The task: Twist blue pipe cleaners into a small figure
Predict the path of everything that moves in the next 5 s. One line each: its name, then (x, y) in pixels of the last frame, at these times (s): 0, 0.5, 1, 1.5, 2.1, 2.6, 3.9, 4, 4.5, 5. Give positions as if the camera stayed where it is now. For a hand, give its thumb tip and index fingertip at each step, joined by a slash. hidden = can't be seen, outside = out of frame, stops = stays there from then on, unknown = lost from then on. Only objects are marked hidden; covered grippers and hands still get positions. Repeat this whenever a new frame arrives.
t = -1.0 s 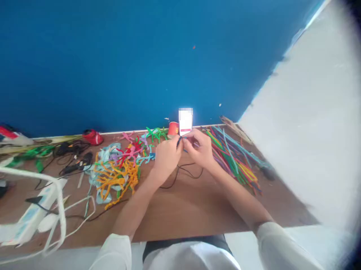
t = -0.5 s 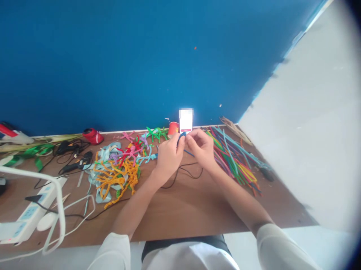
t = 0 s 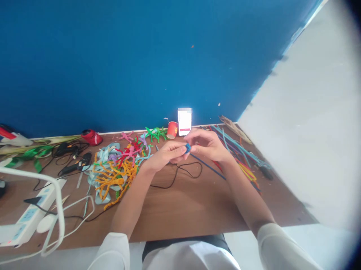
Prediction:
twisted blue pipe cleaner figure: (188, 148) (186, 141) (184, 141) (183, 140) (185, 137) (185, 139) (186, 140) (185, 139) (184, 142) (185, 144)
left hand: (187, 148)/(183, 159) (188, 143)/(189, 149) (184, 142)/(186, 146) (186, 144)/(187, 141) (178, 140)/(177, 145) (180, 143)/(178, 150) (181, 143)/(178, 151) (182, 143)/(182, 145) (189, 145)/(185, 144) (184, 148)/(182, 146)
right hand: (190, 152)/(185, 141) (188, 143)/(187, 142) (189, 144)/(182, 141) (189, 141)/(183, 142) (189, 139)/(182, 136) (189, 141)/(183, 137) (190, 141)/(186, 143) (189, 140)/(185, 141) (191, 143)/(182, 139) (189, 146)/(184, 145)

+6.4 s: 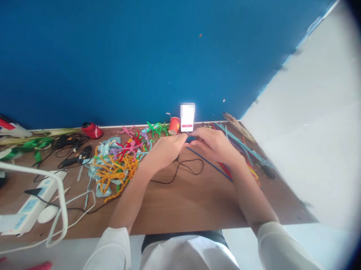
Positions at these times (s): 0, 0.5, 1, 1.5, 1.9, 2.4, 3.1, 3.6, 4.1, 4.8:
twisted blue pipe cleaner figure: (190, 140) (188, 148) (190, 144) (193, 149) (192, 147) (192, 145) (190, 139) stops
left hand: (187, 144)/(184, 143) (187, 152)/(180, 157) (191, 149)/(182, 147) (193, 152)/(187, 149) (194, 152)/(185, 150) (191, 148)/(185, 150) (187, 144)/(184, 142) (182, 142)/(181, 146) (182, 139)/(184, 141) (183, 140)/(184, 141)
right hand: (191, 143)/(190, 140) (190, 151)/(196, 156) (194, 148)/(199, 151) (196, 148)/(201, 157) (195, 147)/(204, 154) (193, 147)/(201, 154) (196, 141)/(193, 141) (190, 144)/(195, 148) (194, 141)/(191, 140) (196, 140)/(192, 142)

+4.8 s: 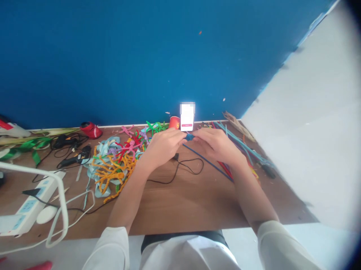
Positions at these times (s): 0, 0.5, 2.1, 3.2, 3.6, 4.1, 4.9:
twisted blue pipe cleaner figure: (189, 137) (185, 135) (186, 133) (170, 130) (186, 139) (188, 140) (187, 135)
left hand: (183, 140)/(184, 141) (181, 140)/(178, 136) (179, 137)/(178, 140) (164, 135)/(159, 145) (183, 141)/(184, 149) (188, 140)/(183, 150) (186, 139)/(185, 145)
right hand: (196, 140)/(192, 142) (192, 139)/(185, 129) (194, 134)/(189, 131) (205, 129)/(199, 121) (189, 138)/(185, 139) (193, 139)/(183, 139) (192, 135)/(190, 137)

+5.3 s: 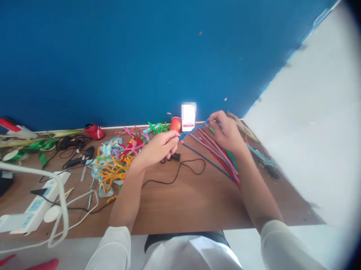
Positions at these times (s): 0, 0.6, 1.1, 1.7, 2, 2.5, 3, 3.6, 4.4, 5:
twisted blue pipe cleaner figure: (186, 134) (184, 138) (179, 135) (160, 136) (158, 130) (177, 133) (186, 137) (186, 133) (187, 129) (189, 133)
left hand: (179, 140)/(179, 146) (178, 143)/(176, 151) (175, 137)/(175, 144) (155, 138)/(152, 147) (152, 136)/(151, 143) (175, 135)/(174, 139) (182, 143)/(180, 144) (185, 139)/(184, 134) (183, 133)/(182, 135) (187, 132)/(185, 137)
right hand: (208, 122)/(208, 123) (212, 120)/(213, 119) (204, 126)/(201, 128) (221, 118)/(225, 127) (207, 123)/(204, 114) (182, 140)/(180, 141) (191, 136)/(191, 140) (192, 140)/(194, 142) (189, 134)/(186, 135) (188, 135)/(192, 139)

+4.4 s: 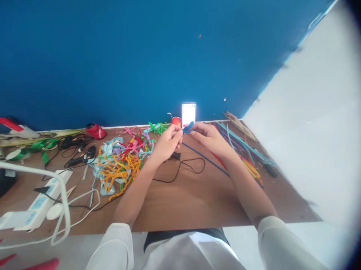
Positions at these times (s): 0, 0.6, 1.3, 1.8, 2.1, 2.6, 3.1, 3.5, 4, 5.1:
twisted blue pipe cleaner figure: (188, 128) (190, 132) (188, 144) (185, 143) (186, 143) (187, 141) stops
left hand: (184, 132)/(183, 134) (188, 131)/(186, 136) (189, 133)/(187, 132) (183, 136)/(183, 137) (181, 133)/(180, 135) (188, 133)/(187, 134) (188, 134)/(186, 135) (188, 135)/(188, 138) (184, 135)/(185, 138) (191, 136)/(189, 136)
right hand: (190, 133)/(187, 134) (189, 134)/(193, 138) (191, 133)/(190, 136) (190, 134)/(190, 137) (192, 133)/(194, 136) (194, 131)/(193, 134) (192, 131)/(191, 132) (192, 133)/(191, 136) (193, 133)/(194, 136) (192, 133)/(194, 133)

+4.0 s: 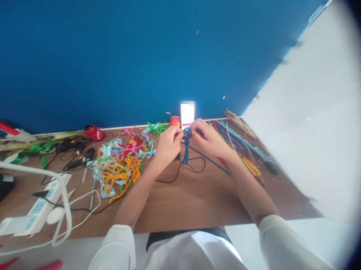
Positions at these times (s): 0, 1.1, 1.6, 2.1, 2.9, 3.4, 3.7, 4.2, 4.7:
twisted blue pipe cleaner figure: (187, 142) (189, 142) (186, 130) (186, 130) (188, 133) (190, 134) (199, 150) (184, 129) (200, 150)
left hand: (183, 135)/(184, 138) (190, 136)/(188, 136) (187, 136)/(186, 131) unknown
right hand: (193, 133)/(193, 136) (191, 133)/(194, 133) (192, 133)/(192, 131) (192, 132)/(192, 128) (193, 134)/(194, 138) (198, 134)/(199, 139) (200, 133)/(202, 139) (197, 145)/(199, 152) (215, 120)/(213, 127)

